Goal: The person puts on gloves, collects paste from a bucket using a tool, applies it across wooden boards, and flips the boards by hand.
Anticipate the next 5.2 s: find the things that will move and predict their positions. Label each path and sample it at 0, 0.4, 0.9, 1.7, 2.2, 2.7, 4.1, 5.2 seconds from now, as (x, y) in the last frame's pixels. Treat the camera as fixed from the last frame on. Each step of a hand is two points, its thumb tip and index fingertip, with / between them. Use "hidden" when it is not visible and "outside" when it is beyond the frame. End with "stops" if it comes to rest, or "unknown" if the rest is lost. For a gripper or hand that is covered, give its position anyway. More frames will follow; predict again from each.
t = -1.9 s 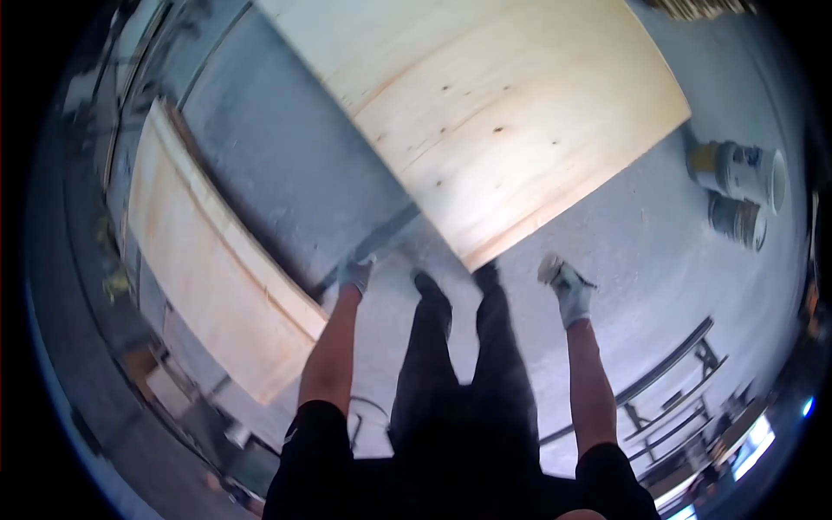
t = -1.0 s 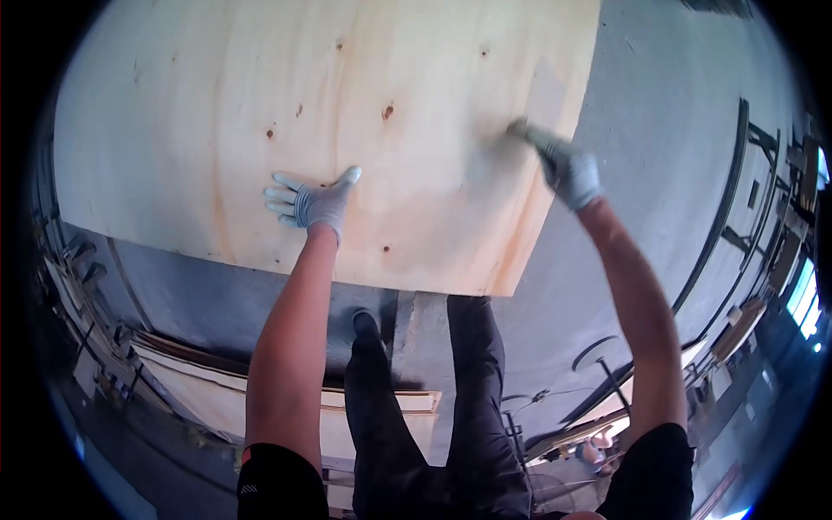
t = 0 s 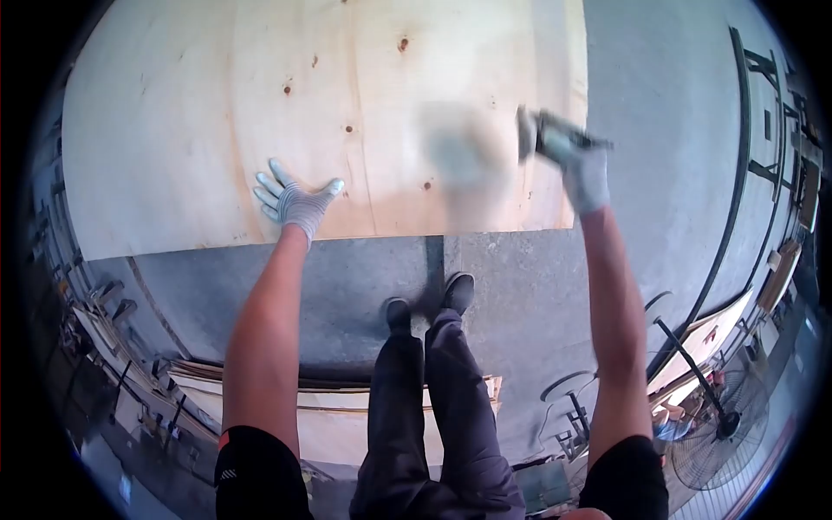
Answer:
putty scraper: (536, 134) (498, 213) (367, 169) (195, 144) (172, 51) (178, 230) (124, 255) (81, 191)
left hand: (340, 185)/(270, 163) (339, 184)/(269, 164) (236, 201)/(189, 195) (169, 166)/(137, 169) (167, 167)/(139, 166) (148, 210)/(128, 196) (128, 239)/(115, 222) (91, 218)/(81, 219)
right hand: (549, 133)/(548, 116) (518, 224)/(506, 207) (376, 168)/(378, 148) (196, 145)/(201, 128) (171, 45)/(171, 42) (180, 229)/(179, 218) (128, 262)/(125, 252) (83, 194)/(81, 192)

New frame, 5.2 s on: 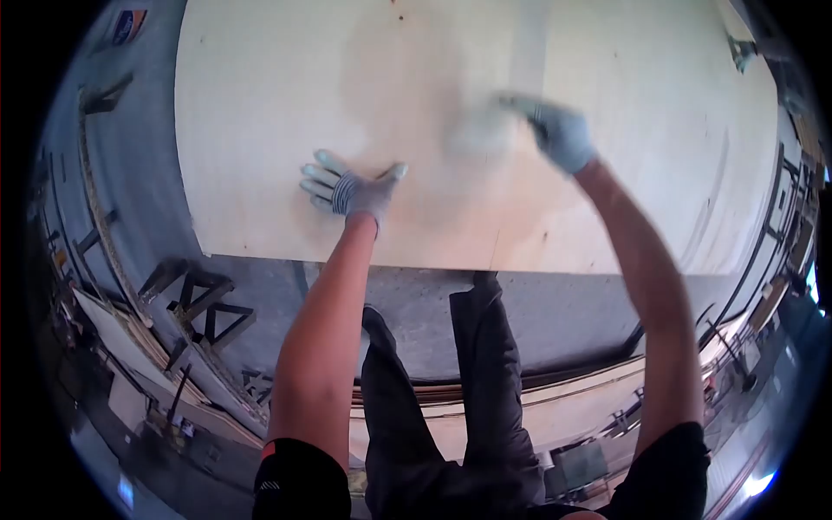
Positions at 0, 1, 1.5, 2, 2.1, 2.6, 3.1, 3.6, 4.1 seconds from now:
putty scraper: (512, 104) (465, 212) (382, 192) (327, 270) (288, 269) (203, 233) (244, 257) (191, 295) hidden
left hand: (400, 168)/(315, 155) (308, 212)/(243, 194) (304, 218)/(241, 193) (290, 232)/(247, 198) (262, 253)/(242, 216) (200, 349)/(202, 343) (180, 348)/(186, 344) (138, 348)/(146, 339) unknown
right hand: (533, 122)/(513, 107) (480, 225)/(464, 210) (389, 195)/(394, 171) (337, 283)/(326, 270) (298, 279)/(291, 266) (208, 246)/(204, 233) (241, 263)/(247, 248) (192, 297)/(190, 287) unknown

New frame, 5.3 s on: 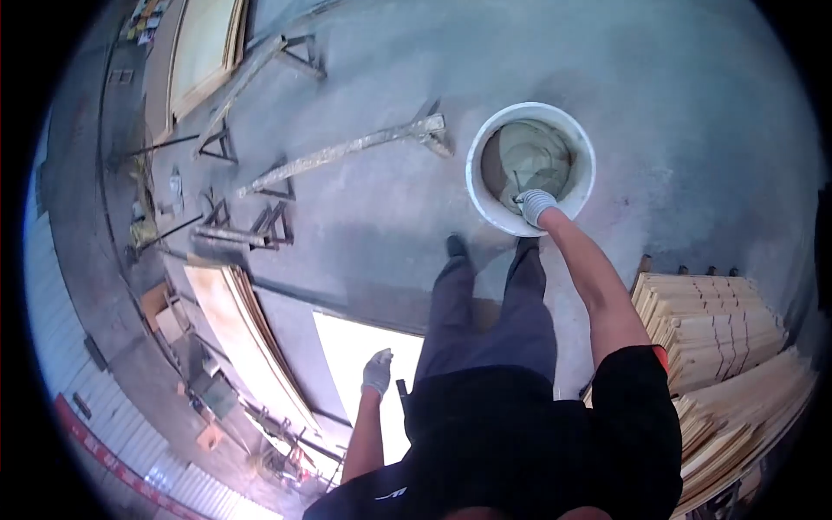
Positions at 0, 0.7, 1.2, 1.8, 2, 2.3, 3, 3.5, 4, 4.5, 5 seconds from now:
putty scraper: (519, 195) (606, 210) (798, 261) hidden hidden hidden hidden hidden hidden hidden (730, 480)
left hand: (388, 349)/(389, 348) (549, 179)/(611, 180) unknown
right hand: (520, 200)/(519, 199) (638, 222)/(624, 207) (802, 273)/(801, 259) unknown

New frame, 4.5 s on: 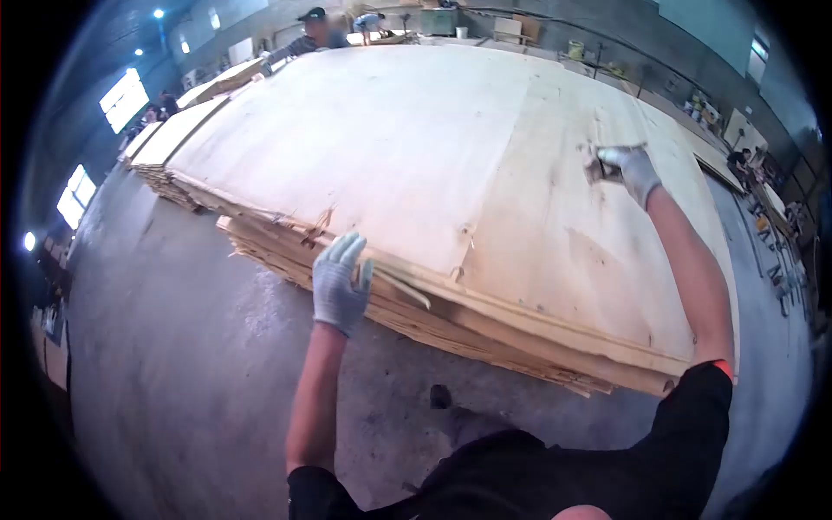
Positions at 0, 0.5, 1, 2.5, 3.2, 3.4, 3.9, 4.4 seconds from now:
putty scraper: (602, 165) (523, 106) (442, 218) (285, 193) (316, 74) (327, 86) (227, 167) (200, 165)
left hand: (368, 264)/(362, 243) (366, 218)/(370, 202) (362, 227)/(365, 205) (207, 242)/(215, 238) (194, 178)/(201, 171) (195, 174)/(203, 170) (195, 172)/(200, 162) (172, 234)/(176, 233)
right hand: (600, 150)/(594, 156) (524, 103)/(521, 101) (448, 213)/(443, 209) (285, 189)/(289, 185) (316, 75)/(316, 73) (327, 83)/(330, 82) (229, 160)/(232, 157) (198, 166)/(202, 162)

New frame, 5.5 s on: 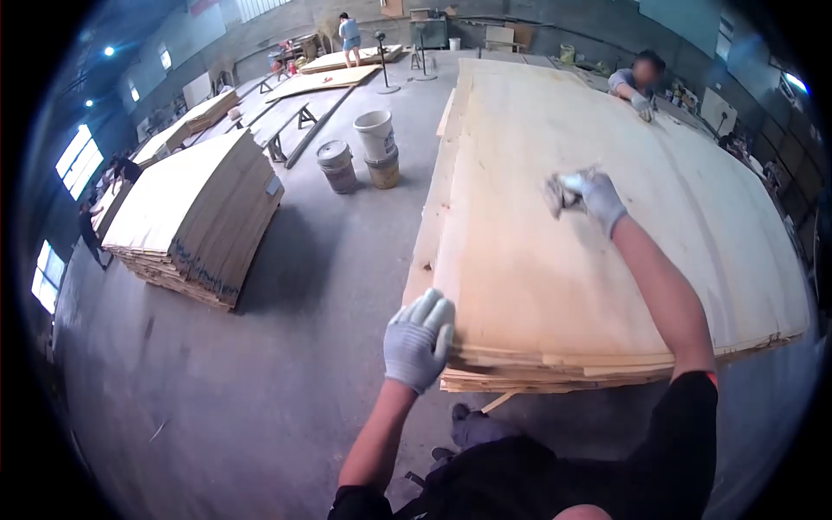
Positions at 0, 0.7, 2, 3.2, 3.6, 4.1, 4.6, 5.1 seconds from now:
putty scraper: (560, 192) (468, 136) (460, 327) (322, 272) (354, 225) (388, 140) (386, 104) (382, 110)
left hand: (447, 325)/(445, 303) (442, 316)/(444, 300) (331, 430)/(335, 424) (334, 318)/(342, 317) (296, 236)/(296, 250) (301, 203)/(298, 214) (337, 167)/(336, 173) (365, 115)/(363, 119)
right hand: (564, 175)/(560, 181) (478, 136)/(471, 135) (475, 330)/(464, 320) (324, 273)/(331, 262) (355, 222)/(362, 216) (393, 137)/(394, 137) (390, 100)/(389, 102) (386, 105)/(386, 109)

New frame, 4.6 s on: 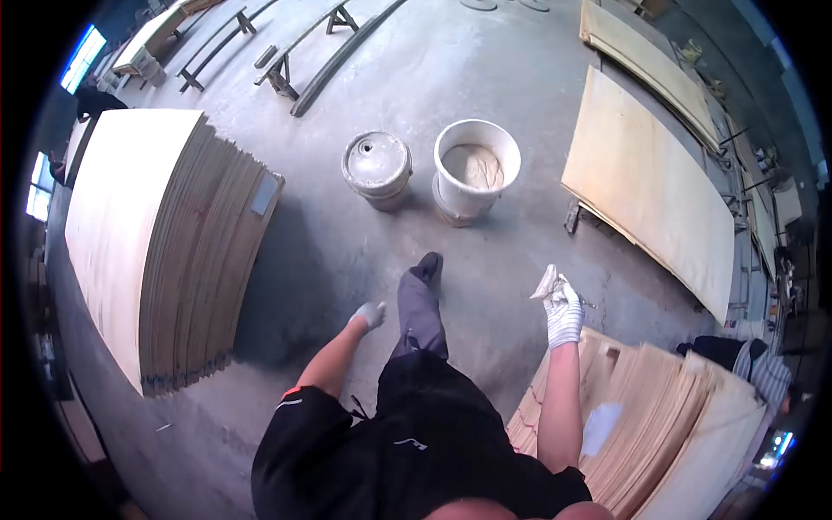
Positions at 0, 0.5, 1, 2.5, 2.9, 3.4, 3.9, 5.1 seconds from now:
putty scraper: (549, 283) (516, 209) (505, 197) hidden hidden hidden hidden hidden
white open paste bucket: (473, 168) (476, 180) (462, 192) hidden hidden hidden hidden hidden
large plywood sheet: (712, 448) (712, 448) (712, 448) (712, 448) (700, 513) (713, 510) (723, 497) (766, 399)
left hand: (384, 308)/(381, 315) (457, 131)/(448, 134) (429, 157)/(419, 166) (677, 315)/(666, 318) (707, 446)/(684, 456) (706, 463)/(678, 469) (707, 464)/(685, 471) (761, 337)/(746, 352)
right hand: (565, 285)/(559, 277) (531, 206)/(526, 205) (519, 193)/(513, 191) (635, 427)/(631, 413) outside/(632, 509) outside/(643, 515) outside/(633, 518) (618, 431)/(617, 423)

